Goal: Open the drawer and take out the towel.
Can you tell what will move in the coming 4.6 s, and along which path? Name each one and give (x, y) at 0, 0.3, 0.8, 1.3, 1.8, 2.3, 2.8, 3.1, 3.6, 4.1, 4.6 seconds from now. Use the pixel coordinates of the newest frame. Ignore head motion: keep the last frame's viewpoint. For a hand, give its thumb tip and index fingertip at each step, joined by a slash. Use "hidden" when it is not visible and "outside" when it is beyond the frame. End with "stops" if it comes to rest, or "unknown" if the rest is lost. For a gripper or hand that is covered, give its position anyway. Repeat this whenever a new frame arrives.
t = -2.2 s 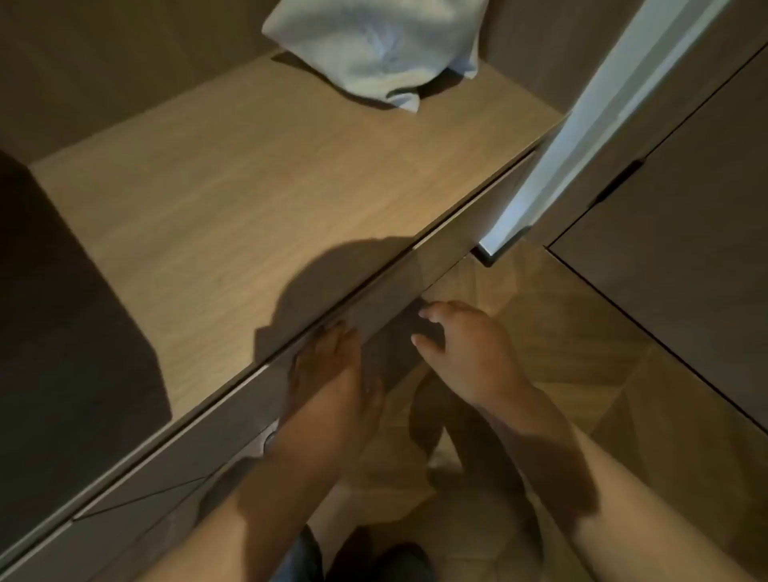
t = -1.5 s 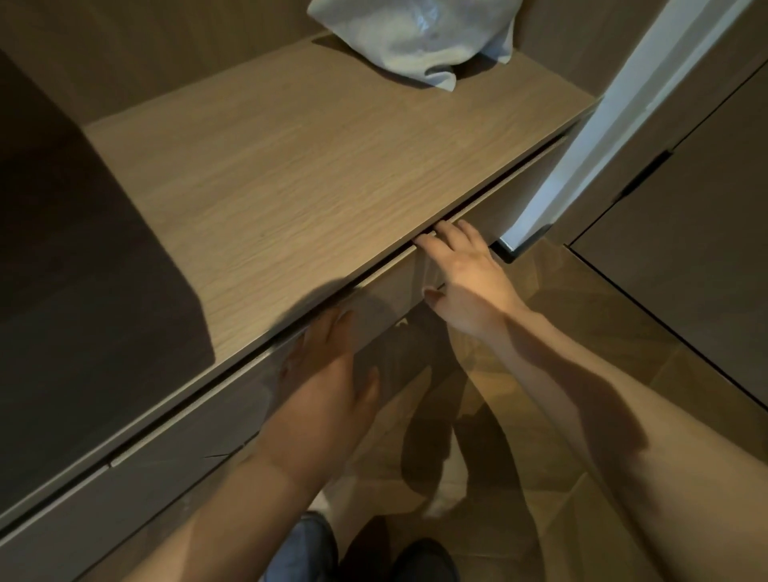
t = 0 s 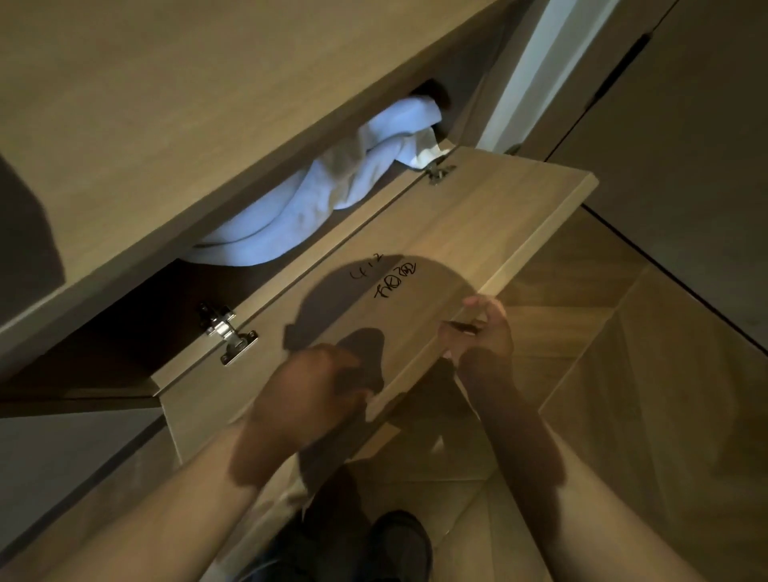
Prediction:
wooden drop-down drawer front: (378, 306) (377, 316) (374, 305) (365, 301) (356, 303) stops
white towel: (314, 194) (314, 194) (314, 194) (314, 194) (314, 194) (314, 194) (308, 195) (316, 211) (318, 218) (321, 221) (316, 226)
left hand: (374, 389)/(370, 367) (364, 372)/(362, 349) (372, 365)/(372, 347) (369, 359)/(367, 343) (357, 329)/(342, 289) (322, 272)/(283, 215) (306, 258)/(273, 232) (324, 270)/(307, 258) (323, 288)/(310, 253) (314, 260)/(257, 199) (349, 248)/(330, 245)
right hand: (438, 326)/(458, 301) (440, 350)/(457, 333) (433, 356)/(448, 338) (425, 360)/(439, 338) (410, 325)/(425, 301) (388, 320)/(401, 292) (379, 312)/(392, 285) (383, 306)/(396, 280) (396, 297)/(404, 285) (355, 267)/(364, 263) (392, 243)/(382, 239)

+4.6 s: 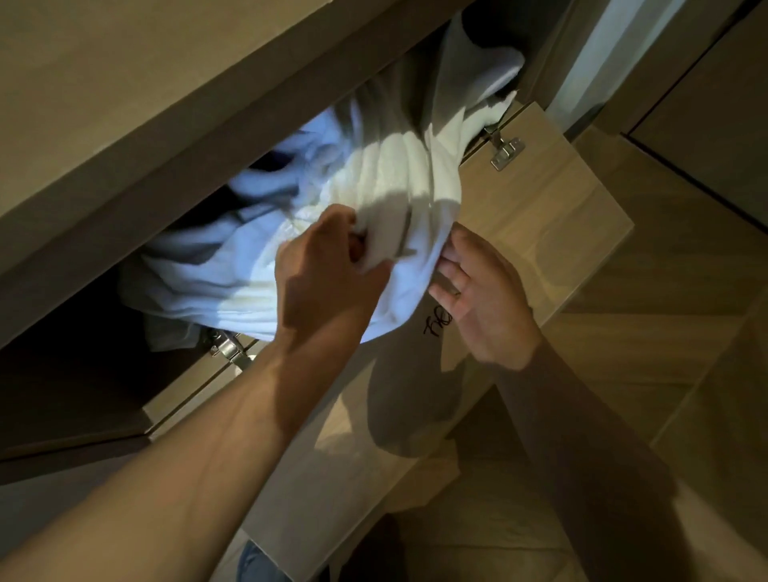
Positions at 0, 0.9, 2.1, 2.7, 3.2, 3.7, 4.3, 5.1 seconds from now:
white towel: (342, 210) (384, 226) hidden hidden hidden hidden hidden hidden
left hand: (388, 241)/(362, 237) (455, 244)/(380, 237) unknown
right hand: (449, 232)/(433, 227) (492, 252)/(473, 246) unknown

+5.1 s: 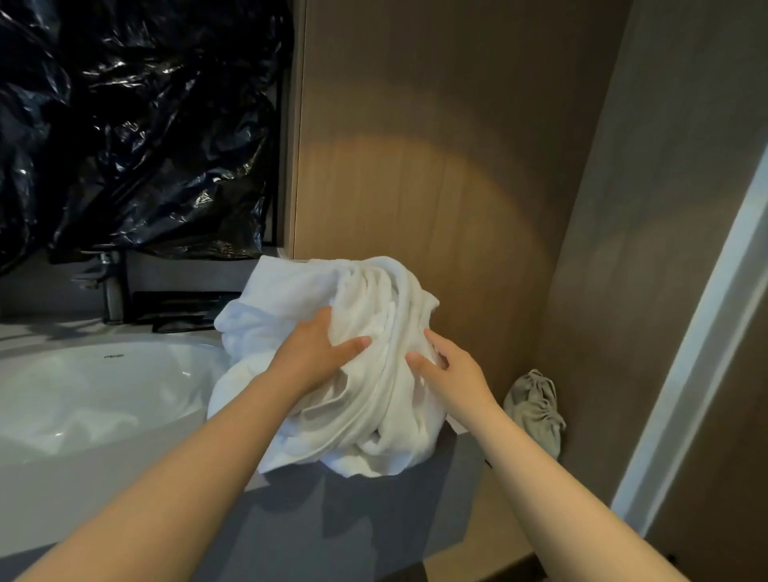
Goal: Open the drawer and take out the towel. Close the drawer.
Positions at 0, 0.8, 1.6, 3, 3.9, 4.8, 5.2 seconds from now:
left hand: (370, 336)/(340, 310) (626, 525)/(603, 491) outside outside outside outside/(482, 572) outside/(470, 552)
right hand: (408, 348)/(419, 327) (670, 570)/(661, 540) outside outside outside outside outside

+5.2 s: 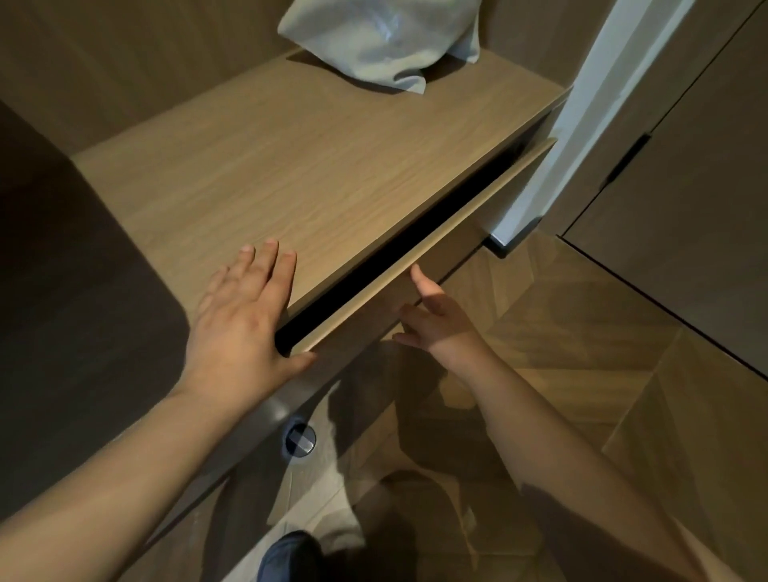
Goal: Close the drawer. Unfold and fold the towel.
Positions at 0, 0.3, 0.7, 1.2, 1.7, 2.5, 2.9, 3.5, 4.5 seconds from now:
wooden drop-down drawer front: (378, 318) (361, 316) (358, 316) (370, 325) (370, 325) (370, 325) hidden hidden hidden
left hand: (313, 361)/(289, 247) (306, 353)/(291, 245) (308, 353)/(291, 243) (333, 433)/(314, 327) unknown
right hand: (391, 306)/(411, 262) (374, 296)/(394, 251) (383, 293)/(393, 255) (504, 413)/(493, 351) unknown

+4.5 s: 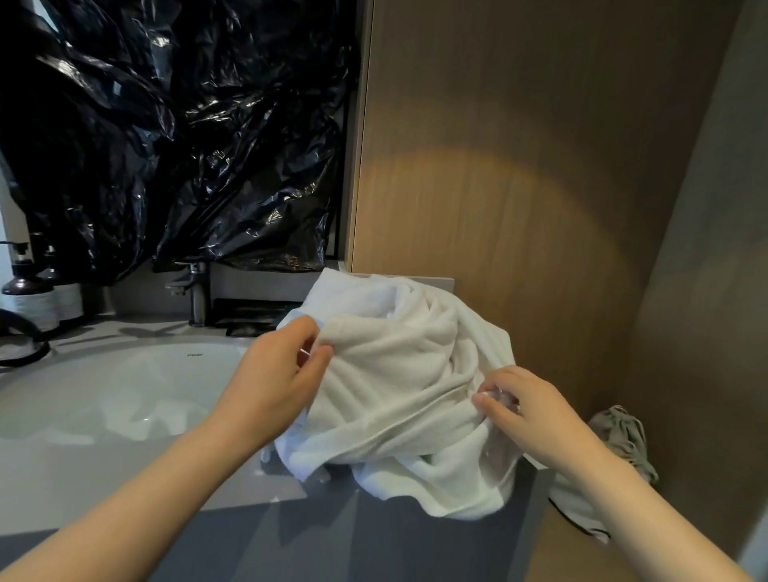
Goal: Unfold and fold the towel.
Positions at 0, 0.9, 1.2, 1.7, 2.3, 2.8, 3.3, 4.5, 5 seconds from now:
white towel: (402, 390) (404, 391) (403, 388) (374, 378) (401, 406) (394, 416) (376, 408) (372, 368) (374, 357)
left hand: (329, 341)/(318, 357) (370, 365)/(349, 375) (374, 398)/(333, 371) (314, 267)/(298, 285) (427, 432)/(411, 316) (387, 369)/(371, 372) (355, 323)/(340, 333) (341, 275)/(326, 266) (337, 229)/(342, 224)
right hand: (474, 394)/(475, 395) (429, 356)/(447, 381) (439, 286)/(452, 326) (421, 267)/(411, 272) (472, 373)/(471, 351) (465, 389)/(460, 360) (459, 325)/(448, 339) (409, 154)/(406, 141) (459, 77)/(483, 49)

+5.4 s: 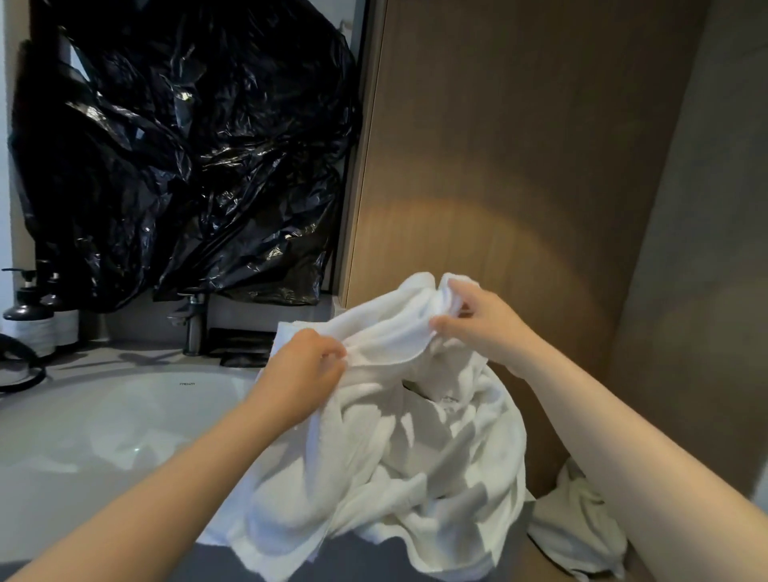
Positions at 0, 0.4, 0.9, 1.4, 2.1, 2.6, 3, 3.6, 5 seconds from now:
white towel: (378, 432) (383, 434) (384, 391) (388, 407) (382, 430) (382, 440) (391, 439) (375, 436) (394, 441)
left hand: (345, 357)/(348, 353) (376, 393)/(351, 312) (370, 259)/(368, 248) (363, 307)/(349, 306) (357, 487)/(328, 430) (297, 504)/(312, 453) (273, 450)/(289, 457) (244, 348)/(269, 347) (363, 320)/(359, 292)
right hand: (433, 321)/(449, 302) (437, 381)/(427, 284) (464, 222)/(469, 228) (443, 287)/(448, 285) (403, 362)/(397, 339) (408, 383)/(396, 357) (420, 369)/(419, 372) (502, 330)/(507, 344) (484, 328)/(483, 346)

